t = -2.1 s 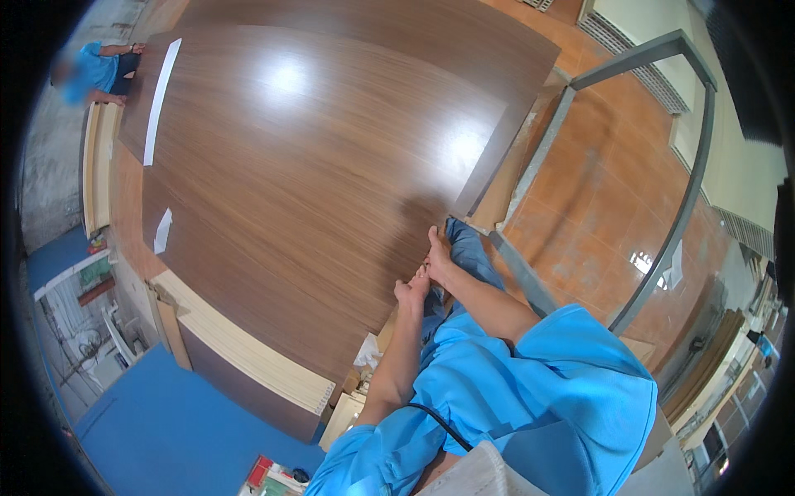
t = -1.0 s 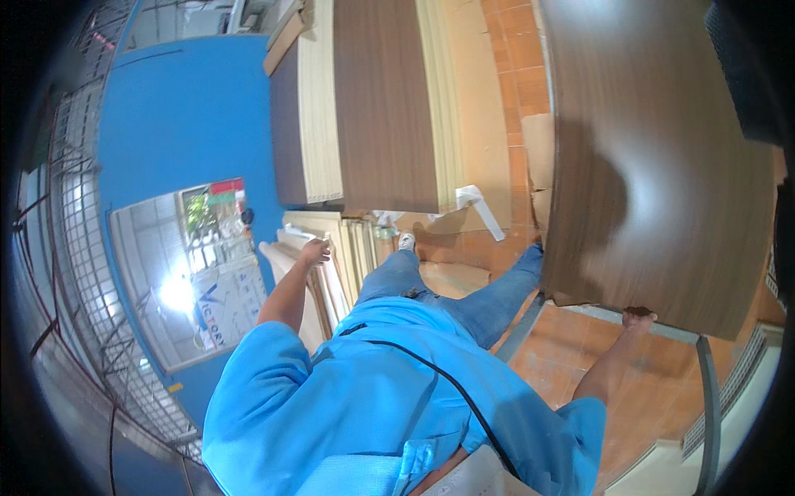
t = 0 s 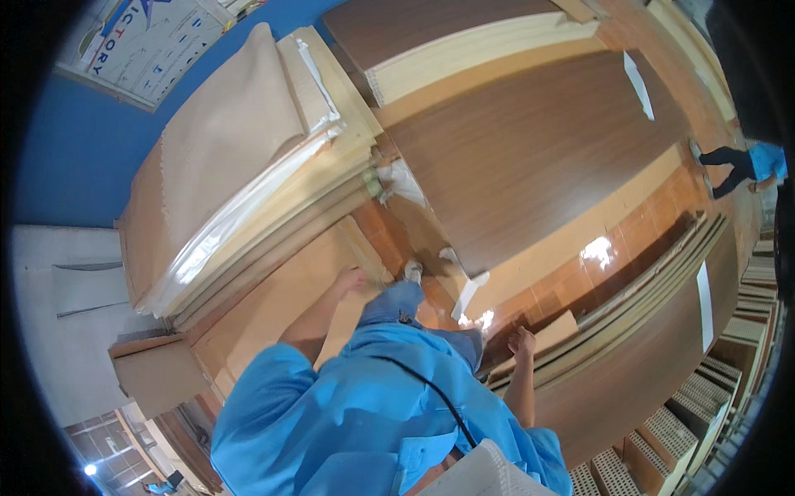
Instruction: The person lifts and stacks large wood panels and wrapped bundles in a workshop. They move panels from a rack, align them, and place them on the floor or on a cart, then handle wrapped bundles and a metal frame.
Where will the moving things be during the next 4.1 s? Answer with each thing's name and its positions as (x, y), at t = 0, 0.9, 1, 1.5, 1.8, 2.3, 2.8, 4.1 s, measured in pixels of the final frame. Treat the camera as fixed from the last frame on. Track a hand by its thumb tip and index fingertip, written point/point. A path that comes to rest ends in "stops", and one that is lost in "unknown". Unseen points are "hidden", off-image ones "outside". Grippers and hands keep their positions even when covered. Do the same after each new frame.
left hand: (363, 273)/(364, 274) (294, 142)/(288, 142) (303, 133)/(298, 131) (347, 91)/(345, 90) (333, 85)/(333, 88) (350, 60)/(350, 66) (351, 63)/(349, 73) (346, 63)/(347, 78)
right hand: (522, 327)/(518, 329) (497, 196)/(495, 197) (502, 170)/(501, 170) (496, 107)/(493, 107) (462, 21)/(466, 26) (432, 76)/(437, 84) (416, 94)/(416, 101) (413, 86)/(412, 95)

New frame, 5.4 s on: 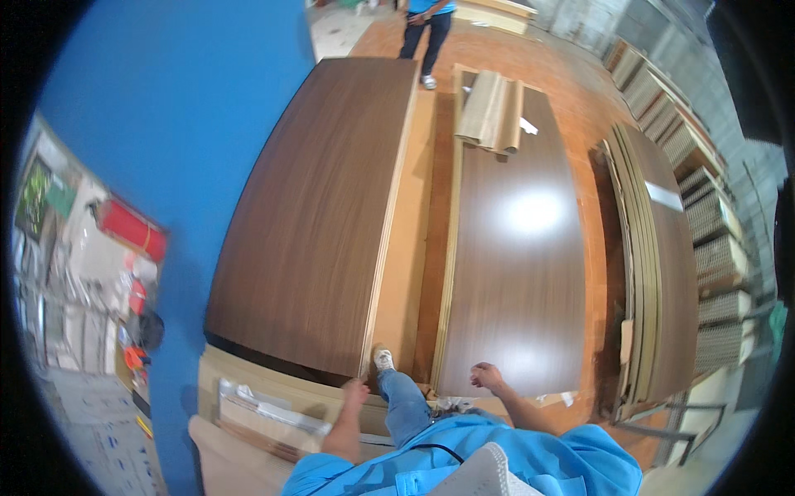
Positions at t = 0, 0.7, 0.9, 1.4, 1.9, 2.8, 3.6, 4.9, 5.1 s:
left hand: (363, 382)/(365, 384) (419, 371)/(417, 373) (379, 392)/(379, 396) (397, 400)/(394, 402) outside unknown
right hand: (473, 369)/(472, 371) (512, 402)/(510, 405) (507, 388)/(505, 390) (512, 373)/(509, 372) (506, 392)/(504, 390) (484, 353)/(485, 356) (507, 379)/(506, 376) (516, 385)/(512, 385) (512, 391)/(508, 392)

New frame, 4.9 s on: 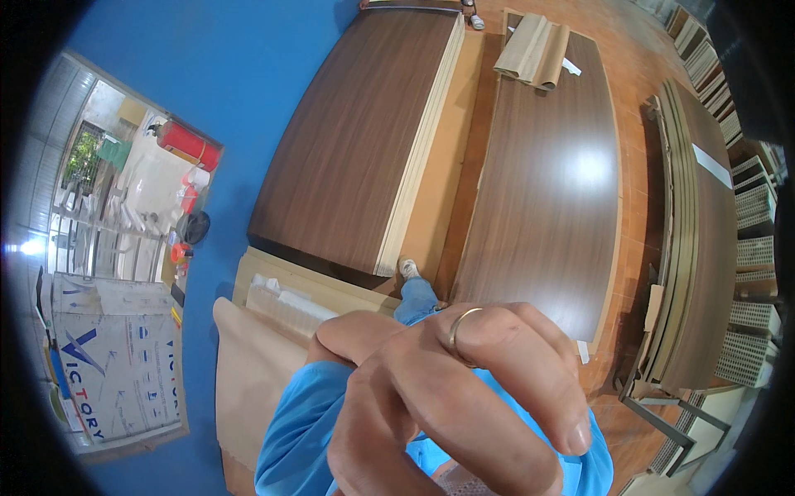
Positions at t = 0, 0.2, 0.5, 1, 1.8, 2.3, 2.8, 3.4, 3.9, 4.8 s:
left hand: outside outside outside outside outside outside/(471, 486) (492, 256)/(499, 259) (381, 322)/(383, 328) (412, 292)/(411, 298) (401, 297)/(403, 305)

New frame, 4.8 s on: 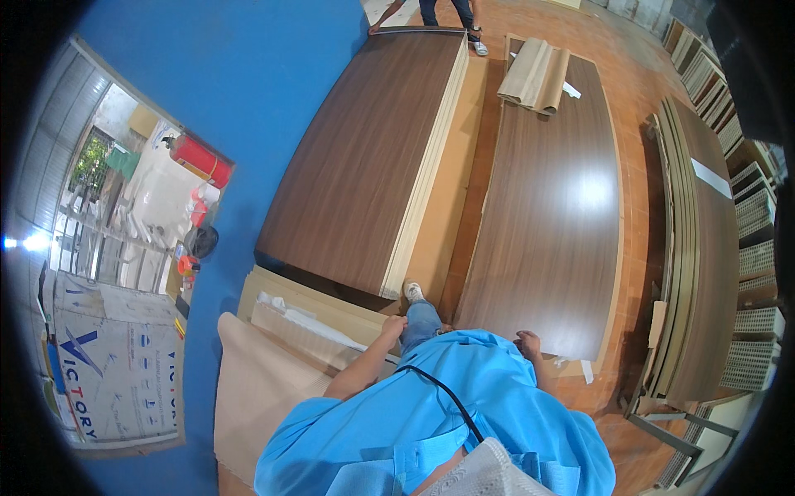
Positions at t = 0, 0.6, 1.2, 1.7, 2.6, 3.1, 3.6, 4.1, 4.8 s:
left hand: (406, 318)/(408, 326) (407, 318)/(408, 326) (406, 319)/(408, 327) (407, 319)/(408, 326) (408, 317)/(409, 324) (409, 315)/(409, 321) (410, 312)/(411, 318) (408, 311)/(409, 317) (368, 300)/(370, 305)
right hand: (520, 333)/(516, 332) (517, 339)/(513, 339) (516, 341)/(514, 339) (516, 341)/(514, 339) (518, 339)/(514, 337) (520, 335)/(516, 334) (521, 332)/(517, 332) (519, 333)/(516, 333) (488, 304)/(489, 305)

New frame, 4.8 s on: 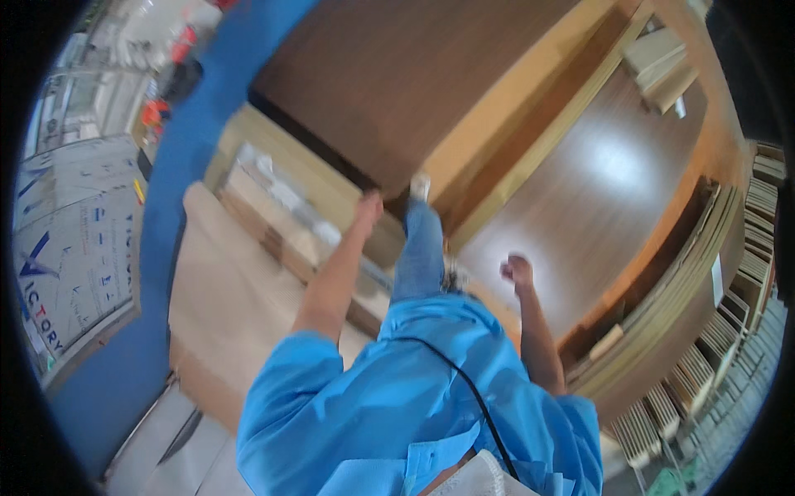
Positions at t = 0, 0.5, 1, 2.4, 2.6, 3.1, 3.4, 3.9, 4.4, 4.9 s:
plain brown wood panel: (404, 62) (404, 62) (409, 50) (470, 12) (516, 21) (632, 108) (682, 186) (683, 245) (677, 291) (673, 330)
left hand: (383, 205)/(382, 211) (361, 177)/(364, 191) (359, 175)/(353, 184) (343, 140)/(354, 151) (371, 139)/(386, 146) (541, 213)/(527, 206) (579, 273)/(578, 271) (593, 304)/(585, 306) (618, 342)/(614, 343) (618, 370)/(613, 370)
right hand: (508, 271)/(507, 269) (454, 220)/(453, 226) (473, 241)/(472, 244) (489, 256)/(486, 261) (493, 258)/(486, 262) (496, 423)/(492, 422) (481, 492)/(478, 487) outside (600, 399)/(602, 393) (615, 377)/(614, 371)

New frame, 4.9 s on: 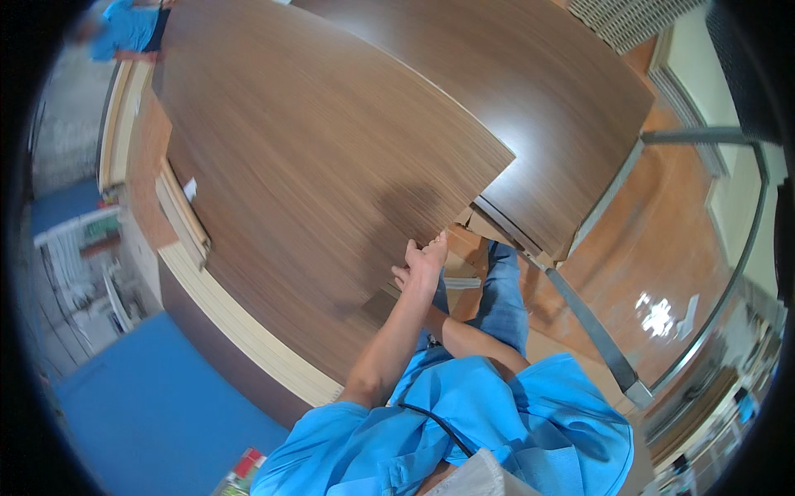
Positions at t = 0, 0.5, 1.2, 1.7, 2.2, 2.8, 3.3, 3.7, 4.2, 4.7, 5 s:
plain brown wood panel: (311, 143) (368, 87) (417, 57) (446, 48) (451, 44) stops
cart with gray metal handle frame: (665, 236) (665, 236) (665, 236) (665, 236) (665, 236) (667, 225) (676, 211) (661, 212) (659, 212) (659, 216) (664, 217)
left hand: (409, 244)/(425, 233) (480, 187)/(487, 180) (352, 403)/(356, 407) (376, 388)/(383, 391) (433, 237)/(436, 238) (617, 357)/(623, 336) (667, 309)/(663, 296) (658, 313)/(646, 303) (647, 316)/(636, 311) (653, 319)/(644, 317) (654, 322)/(647, 316)
right hand: (394, 285)/(391, 279) (463, 184)/(458, 185) (578, 122)/(568, 127) (567, 111)/(563, 118) (676, 98)/(678, 100) (697, 253)/(700, 253) (695, 271)/(693, 260) (694, 279)/(692, 265) (736, 167)/(730, 161) (735, 156)/(729, 151) (733, 172)/(726, 160)

